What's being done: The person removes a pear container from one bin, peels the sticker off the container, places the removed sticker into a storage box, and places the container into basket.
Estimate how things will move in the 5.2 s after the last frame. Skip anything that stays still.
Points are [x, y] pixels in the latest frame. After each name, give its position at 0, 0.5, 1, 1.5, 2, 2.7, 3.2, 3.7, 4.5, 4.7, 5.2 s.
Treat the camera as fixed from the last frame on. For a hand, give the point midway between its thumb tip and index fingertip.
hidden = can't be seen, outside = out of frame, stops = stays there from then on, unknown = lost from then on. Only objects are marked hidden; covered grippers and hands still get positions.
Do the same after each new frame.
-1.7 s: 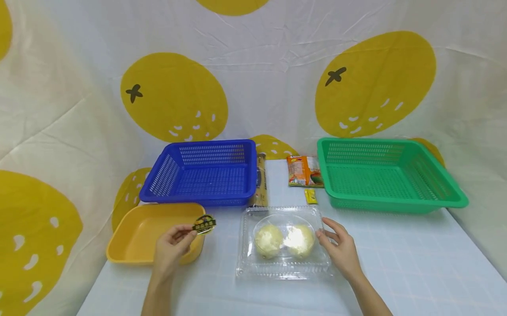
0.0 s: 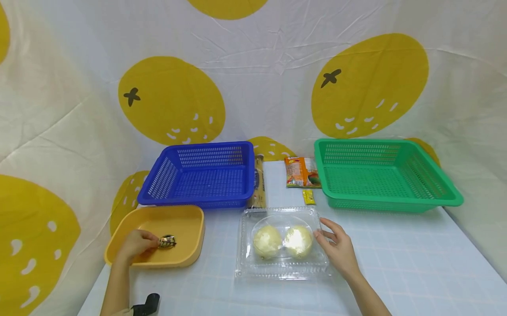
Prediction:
clear plastic container of pears: [283, 242] [283, 242] [283, 242] [283, 242] [283, 242] [283, 243] [282, 244] [296, 215] [342, 158] [351, 151] [362, 153]
left hand: [154, 247] [150, 247] [159, 243] [161, 238] unknown

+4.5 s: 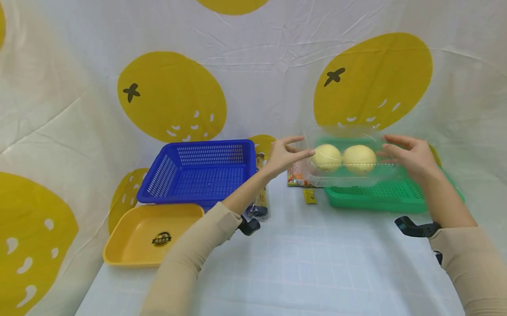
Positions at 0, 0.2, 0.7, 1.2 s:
clear plastic container of pears: [345, 158] [354, 151] [365, 153] [338, 147]
left hand: [310, 145] [324, 141] [338, 142] [307, 135]
right hand: [384, 142] [395, 138] [403, 142] [385, 141]

